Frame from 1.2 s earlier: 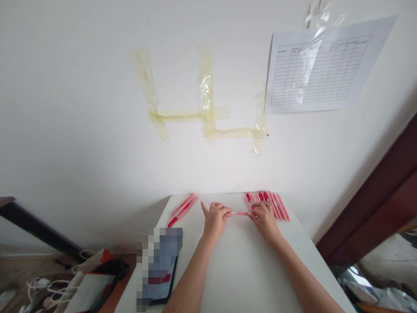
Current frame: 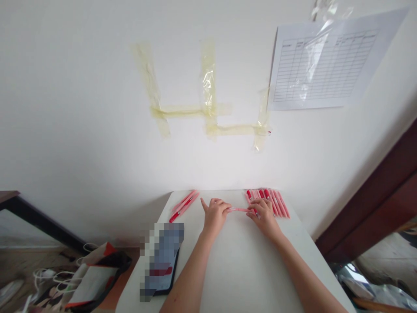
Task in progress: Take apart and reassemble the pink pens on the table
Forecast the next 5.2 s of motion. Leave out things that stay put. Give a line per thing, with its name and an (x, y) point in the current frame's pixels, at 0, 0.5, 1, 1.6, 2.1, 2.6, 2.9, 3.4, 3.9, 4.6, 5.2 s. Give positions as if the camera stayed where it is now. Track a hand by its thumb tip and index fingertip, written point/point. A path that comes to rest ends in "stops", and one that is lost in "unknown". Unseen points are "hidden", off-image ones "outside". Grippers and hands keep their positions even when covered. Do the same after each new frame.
right hand: (247, 212)/(248, 209) (248, 211)/(249, 209) (251, 209)/(249, 208) (254, 207)/(253, 205) (250, 210)/(247, 209) (253, 207)/(251, 205) (256, 205)/(253, 203) (250, 209)/(251, 210) (249, 211)/(253, 217) (247, 213)/(247, 210) (244, 215)/(243, 214)

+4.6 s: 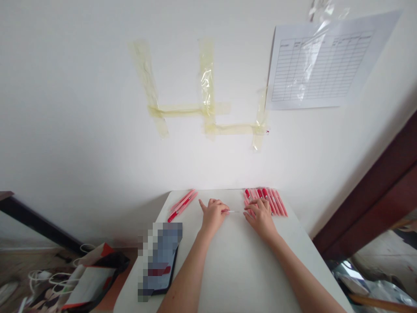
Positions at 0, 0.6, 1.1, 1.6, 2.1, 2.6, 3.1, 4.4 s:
thin white pen refill: (232, 211) (236, 213) (230, 209) (230, 209) (230, 210) (236, 212) (237, 204) (235, 206)
left hand: (229, 211)/(231, 212) (231, 213)/(233, 212) (225, 210)/(227, 210) (226, 211)/(228, 211) (226, 211)/(228, 211) (231, 214)/(234, 213) (224, 210)/(227, 205) (233, 214)/(235, 204)
right hand: (246, 212)/(246, 209) (243, 214)/(242, 213) (247, 211)/(249, 214) (247, 211)/(249, 214) (247, 211)/(249, 213) (242, 214)/(240, 213) (254, 207)/(252, 208) (241, 216)/(239, 213)

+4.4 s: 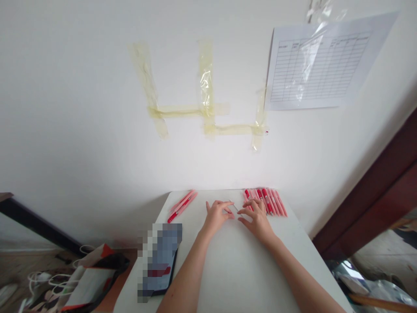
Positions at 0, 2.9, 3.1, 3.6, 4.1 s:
pink pen front barrel: (228, 211) hidden (218, 213) stops

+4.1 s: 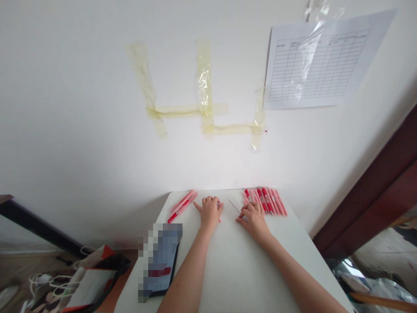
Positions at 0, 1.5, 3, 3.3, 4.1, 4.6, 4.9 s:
small pink pen tip: hidden (260, 239) (230, 217) stops
left hand: (222, 205)/(220, 204) (260, 238)/(263, 235) (232, 219)/(229, 215) (229, 213)/(229, 210) (233, 206)/(238, 207) (230, 201)/(233, 203) (226, 207)/(227, 208)
right hand: (238, 219)/(240, 219) (269, 197)/(267, 201) (248, 211)/(245, 209) (247, 211)/(244, 209) (247, 212)/(245, 211) (251, 206)/(250, 205) (250, 207)/(248, 206)

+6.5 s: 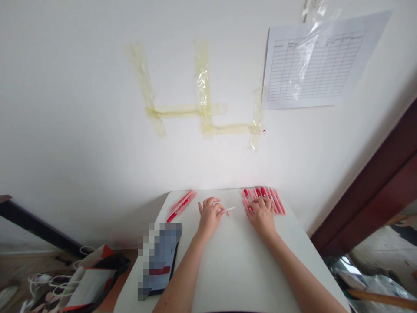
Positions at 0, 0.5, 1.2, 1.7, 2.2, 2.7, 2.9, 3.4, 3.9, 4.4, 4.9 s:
pink pen rear barrel: (246, 207) (243, 207) (244, 204) (242, 206) (236, 213) (238, 211) (238, 212) (240, 208) stops
thin white pen refill: (229, 209) (228, 208) (228, 205) (228, 207) (228, 212) (225, 209) (227, 210) (228, 202) (235, 199) stops
left hand: (224, 212)/(224, 212) (223, 211)/(223, 212) (220, 209)/(221, 210) (221, 211)/(221, 211) (226, 214)/(226, 214) (225, 212)/(226, 208) (223, 211)/(223, 211) (221, 211)/(222, 201) (219, 211)/(220, 207) (218, 211)/(220, 207) (221, 211)/(223, 209)

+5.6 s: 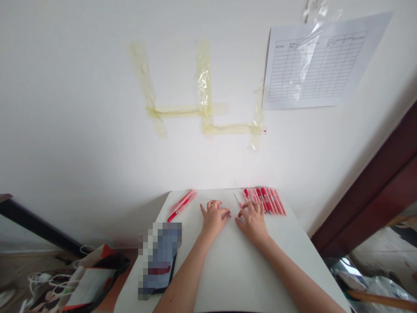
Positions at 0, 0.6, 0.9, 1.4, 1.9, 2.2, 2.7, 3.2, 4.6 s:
left hand: (226, 216)/(230, 214) (231, 217)/(231, 215) (230, 216)/(232, 216) (227, 211)/(232, 211) (229, 212)/(228, 212) (229, 212)/(229, 211) (231, 212)/(231, 210) (233, 212)/(235, 206) (219, 213)/(221, 211)
right hand: (238, 217)/(239, 216) (241, 214)/(241, 215) (243, 214)/(240, 212) (245, 210)/(241, 207) (243, 211)/(243, 211) (242, 212)/(240, 209) (240, 212)/(238, 211) (237, 216)/(235, 214) (244, 208)/(245, 209)

